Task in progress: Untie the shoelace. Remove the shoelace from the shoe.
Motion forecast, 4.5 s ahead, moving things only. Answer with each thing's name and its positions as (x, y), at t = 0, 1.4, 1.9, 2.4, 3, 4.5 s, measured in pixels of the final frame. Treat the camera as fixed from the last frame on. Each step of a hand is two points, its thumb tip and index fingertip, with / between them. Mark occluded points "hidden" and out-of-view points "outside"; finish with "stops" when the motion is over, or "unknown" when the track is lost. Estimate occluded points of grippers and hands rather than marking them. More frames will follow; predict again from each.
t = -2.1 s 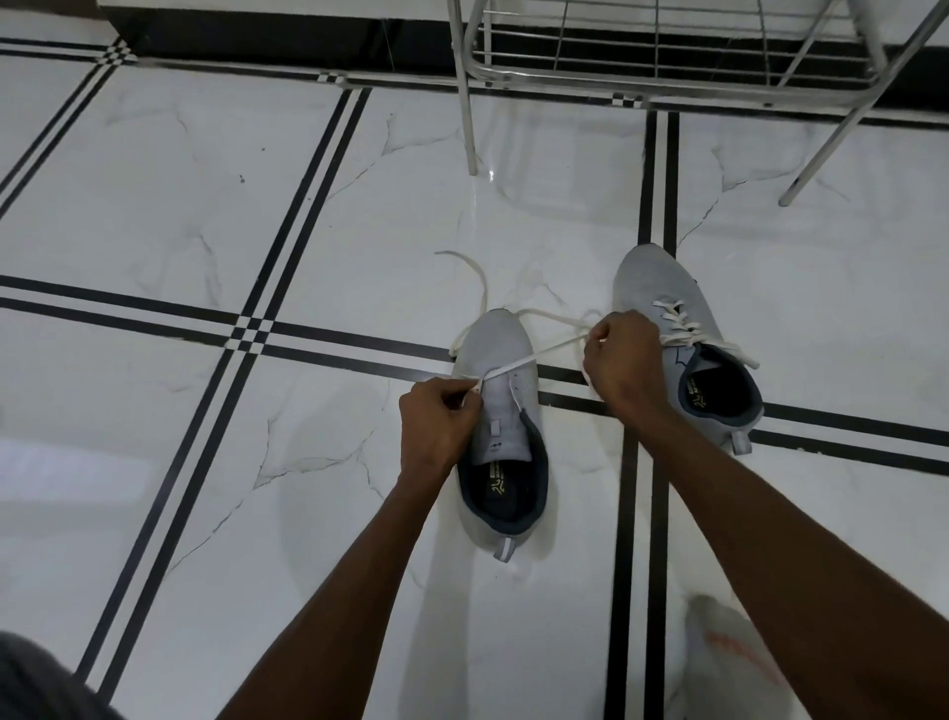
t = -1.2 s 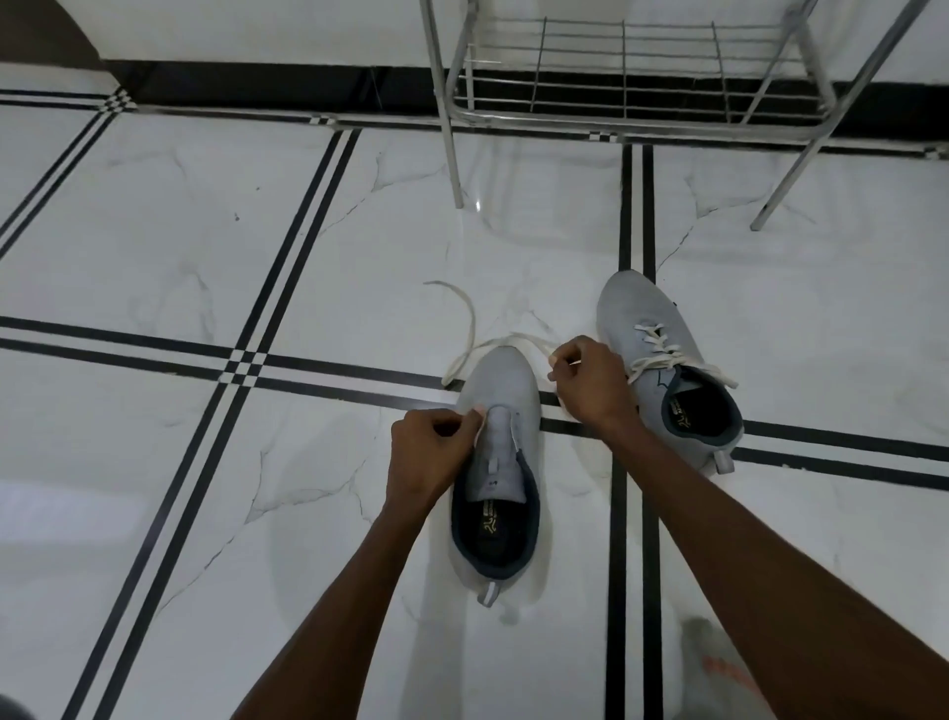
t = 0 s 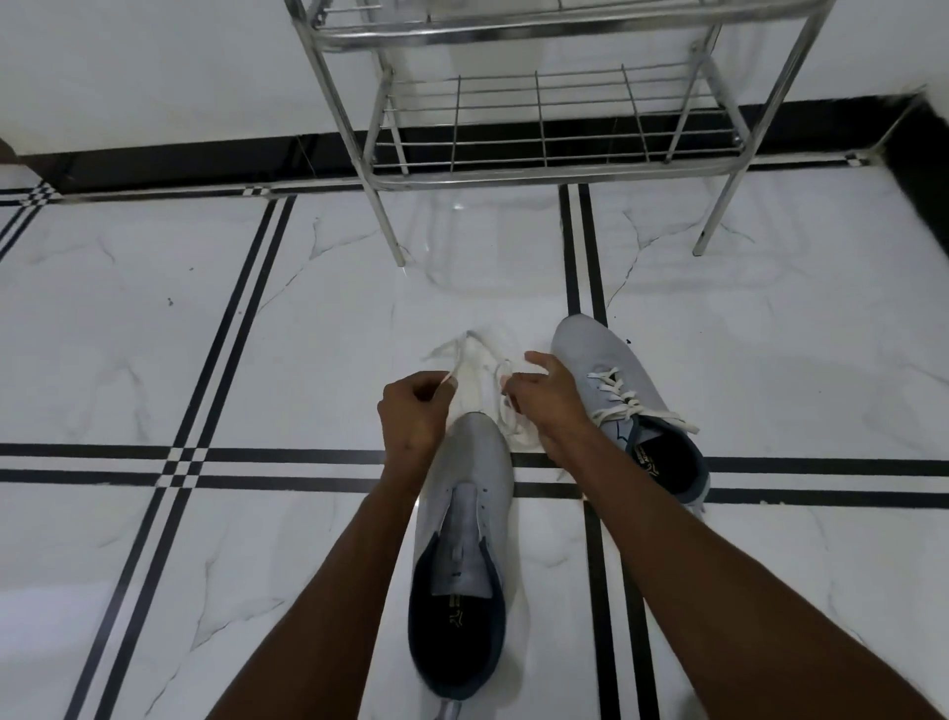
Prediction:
gray sneaker: (461, 552) (461, 552) (461, 552) (459, 552) (379, 517) (394, 543)
white shoelace: (489, 379) (812, 481) (813, 499) stops
white shoelace: (624, 405) (624, 405) (592, 403) (634, 435) (634, 435) (542, 432)
left hand: (451, 381)/(456, 384) (838, 430)/(817, 431) (583, 391)/(593, 392) (435, 486)/(427, 483) (393, 459)/(382, 445) (387, 418)/(389, 422)
right hand: (507, 385)/(518, 361) (806, 473)/(808, 490) (608, 399)/(599, 406) (447, 569)/(477, 468) (380, 518)/(424, 457) (722, 441)/(709, 439)

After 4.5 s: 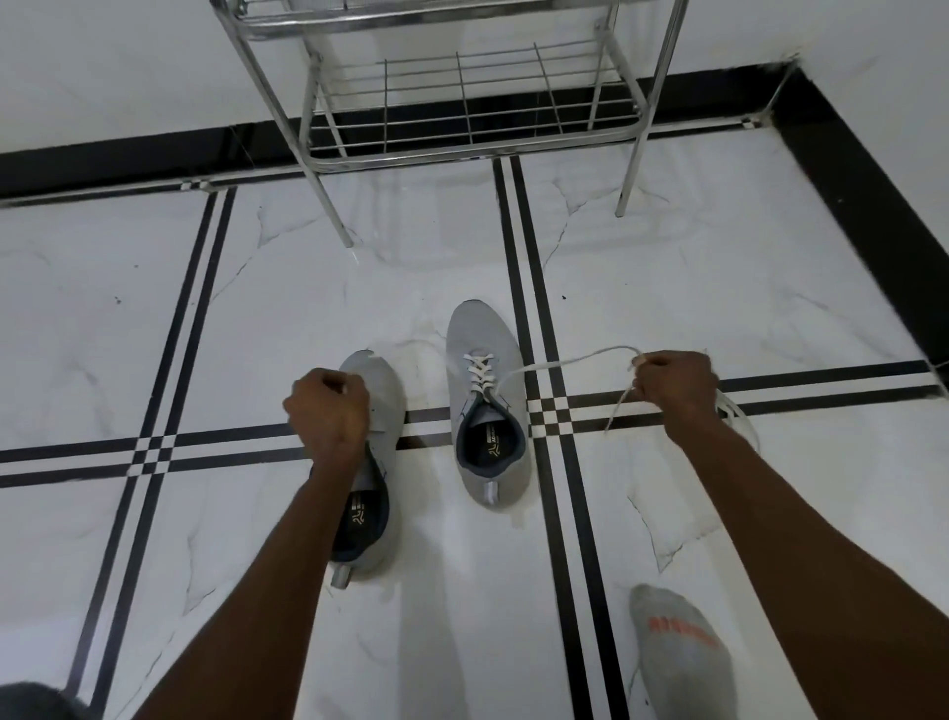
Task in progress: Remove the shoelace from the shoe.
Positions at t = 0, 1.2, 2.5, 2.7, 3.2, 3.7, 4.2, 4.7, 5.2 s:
left hand: (347, 378)/(349, 383) (460, 409)/(454, 392) (414, 364)/(404, 354) (490, 406)/(496, 400) (407, 402)/(395, 351) (469, 421)/(462, 418) (455, 412)/(457, 419) (460, 412)/(461, 417) (460, 420)/(462, 421)
right hand: (640, 368)/(630, 368) (518, 399)/(523, 392) (518, 397)/(521, 400) (515, 398)/(516, 400) (514, 395)/(519, 398) (498, 407)/(496, 395) (514, 380)/(516, 381) (478, 408)/(481, 412) (481, 410)/(479, 403)

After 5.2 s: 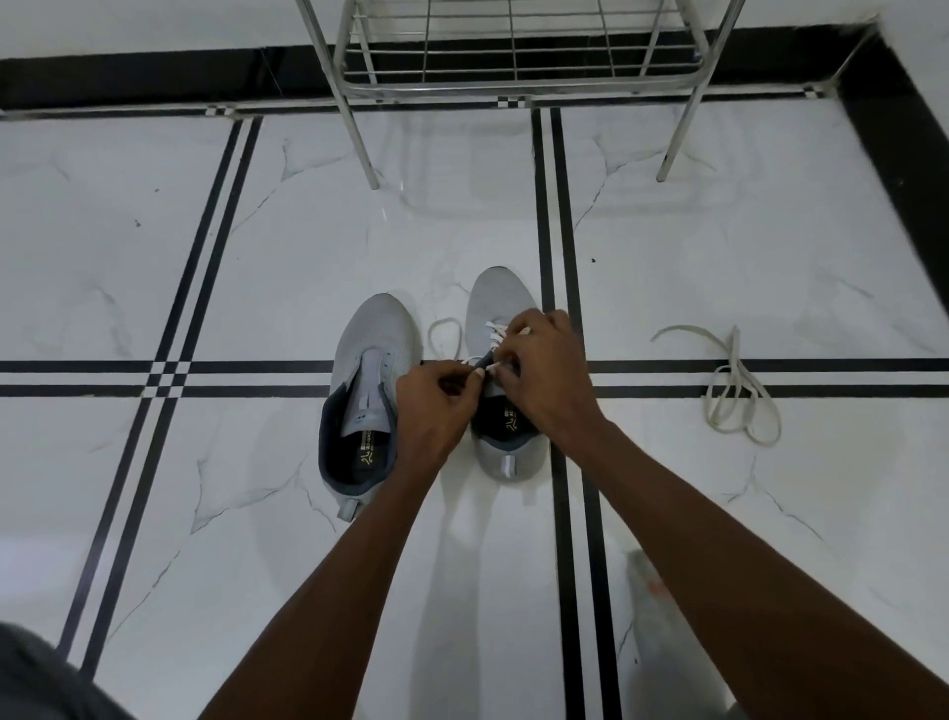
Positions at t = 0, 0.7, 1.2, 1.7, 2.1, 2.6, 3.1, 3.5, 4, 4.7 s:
white shoelace: (495, 340) (494, 341) (511, 344) (516, 336) (525, 341) (518, 340) (510, 348) (509, 340) (505, 341) (504, 346)
left hand: (477, 370)/(479, 372) (477, 367)/(472, 369) (470, 367)/(466, 374) (528, 354)/(526, 359) (526, 357)/(535, 341) (491, 332)/(490, 313) (394, 303)/(383, 301) (511, 379)/(499, 374) (484, 363)/(491, 362) (482, 366)/(484, 366)
right hand: (499, 362)/(497, 356) (490, 365)/(512, 355) (554, 366)/(550, 354) (538, 354)/(541, 356) (544, 355)/(543, 356) (543, 352)/(542, 354) (545, 354)/(546, 358) (523, 368)/(515, 356) (505, 357)/(504, 359) (519, 351)/(516, 355)

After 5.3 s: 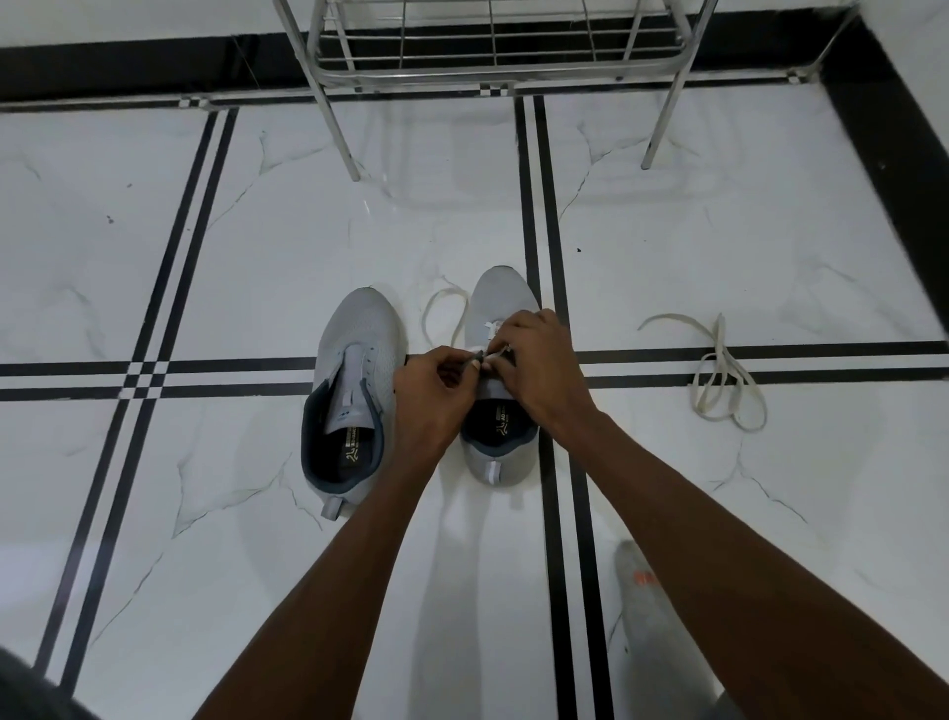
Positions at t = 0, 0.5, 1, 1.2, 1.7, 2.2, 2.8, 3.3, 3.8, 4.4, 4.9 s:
white shoelace: (491, 340) (501, 339) (488, 335) (497, 343) (488, 336) (506, 332) (513, 335) (502, 336) (506, 343) (509, 339) (492, 342)
left hand: (474, 359)/(473, 356) (469, 357)/(470, 358) (469, 360)/(470, 358) (455, 360)/(456, 360) (468, 357)/(465, 355) (501, 352)/(509, 339) (508, 352)/(513, 341) (484, 326)/(483, 312) (503, 346)/(501, 339) (503, 354)/(503, 349) (389, 307)/(383, 307)
right hand: (490, 356)/(491, 354) (543, 319)/(549, 307) (488, 349)/(498, 352) (605, 302)/(604, 312) (500, 360)/(510, 350) (518, 344)/(520, 347) (530, 341)/(528, 348) (528, 344)/(525, 350) (527, 344)/(524, 355) (528, 344)/(523, 356) (535, 346)/(532, 358)

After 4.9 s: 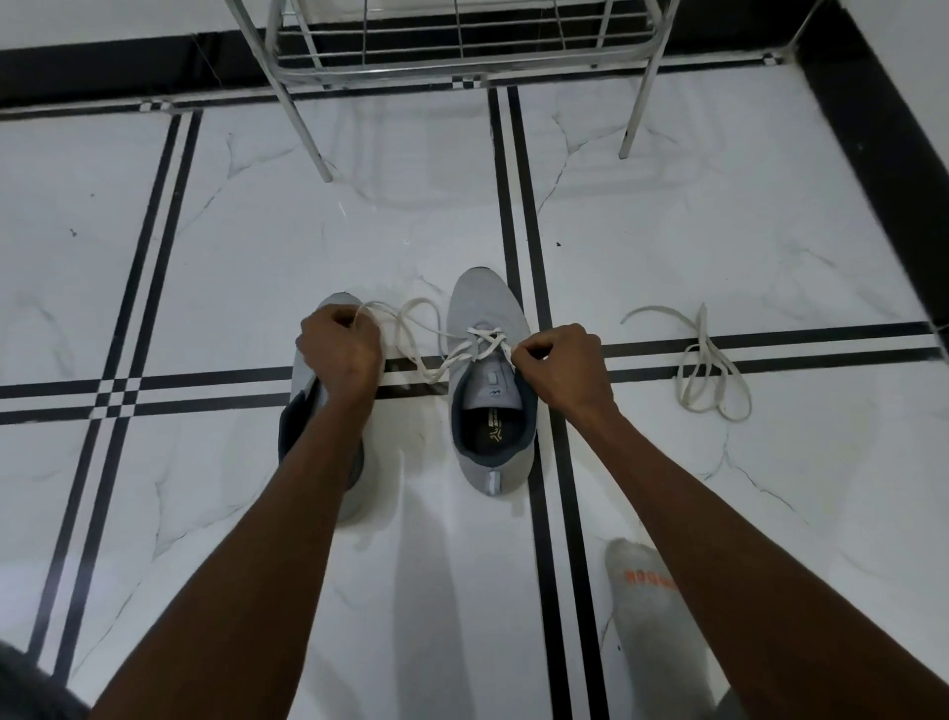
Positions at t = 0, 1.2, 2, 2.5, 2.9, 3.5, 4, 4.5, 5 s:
gray sneaker: (491, 380) (478, 385) (479, 385) (478, 387) (476, 385) (470, 392) (483, 393) stops
left hand: (364, 314)/(358, 314) (451, 358)/(452, 355) (452, 361)/(451, 358) (450, 359)/(448, 357) (450, 359)/(447, 355) (456, 362)/(444, 359) (463, 363)/(472, 343) (422, 326)/(415, 316) (377, 321)/(386, 315)
right hand: (515, 348)/(513, 360) (520, 323)/(510, 324) (490, 348)/(485, 322) (492, 340)/(476, 342) (474, 353)/(471, 344) (464, 358)/(491, 340) (505, 352)/(503, 355) (516, 357)/(513, 368) (512, 357)/(510, 371)

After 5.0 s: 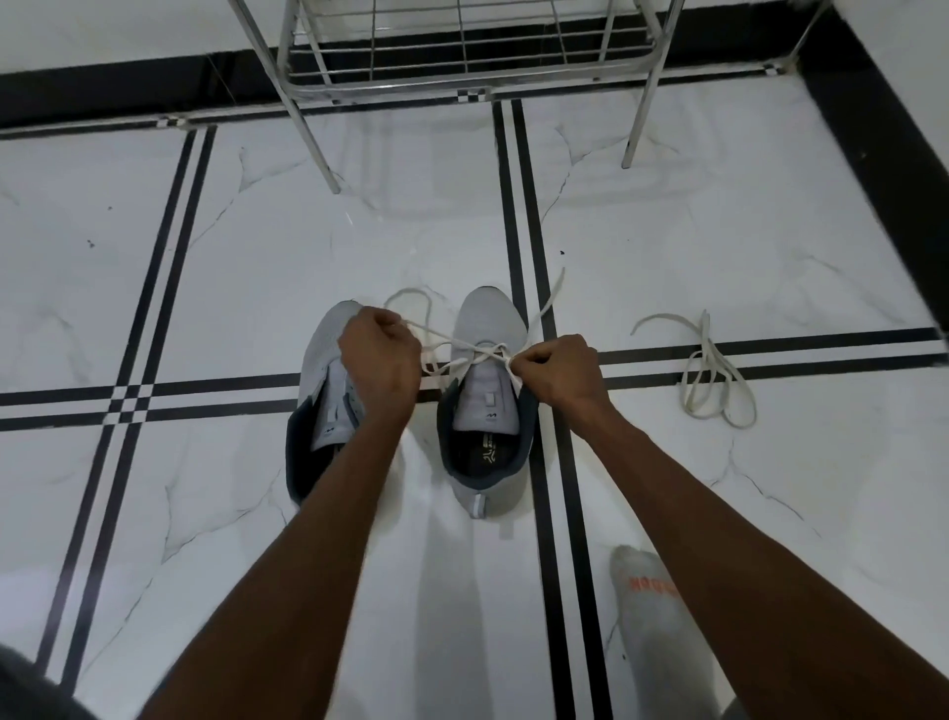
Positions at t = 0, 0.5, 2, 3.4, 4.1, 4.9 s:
white shoelace: (469, 350) (460, 351) (443, 343) (476, 357) stops
left hand: (384, 327)/(393, 321) (388, 326)/(393, 318) (460, 370)/(462, 366) (449, 372)/(450, 366) stops
right hand: (517, 362)/(515, 376) (516, 365)/(513, 377) (473, 367)/(473, 370) (552, 314)/(559, 298) (515, 333)/(521, 313) (486, 371)/(494, 370)

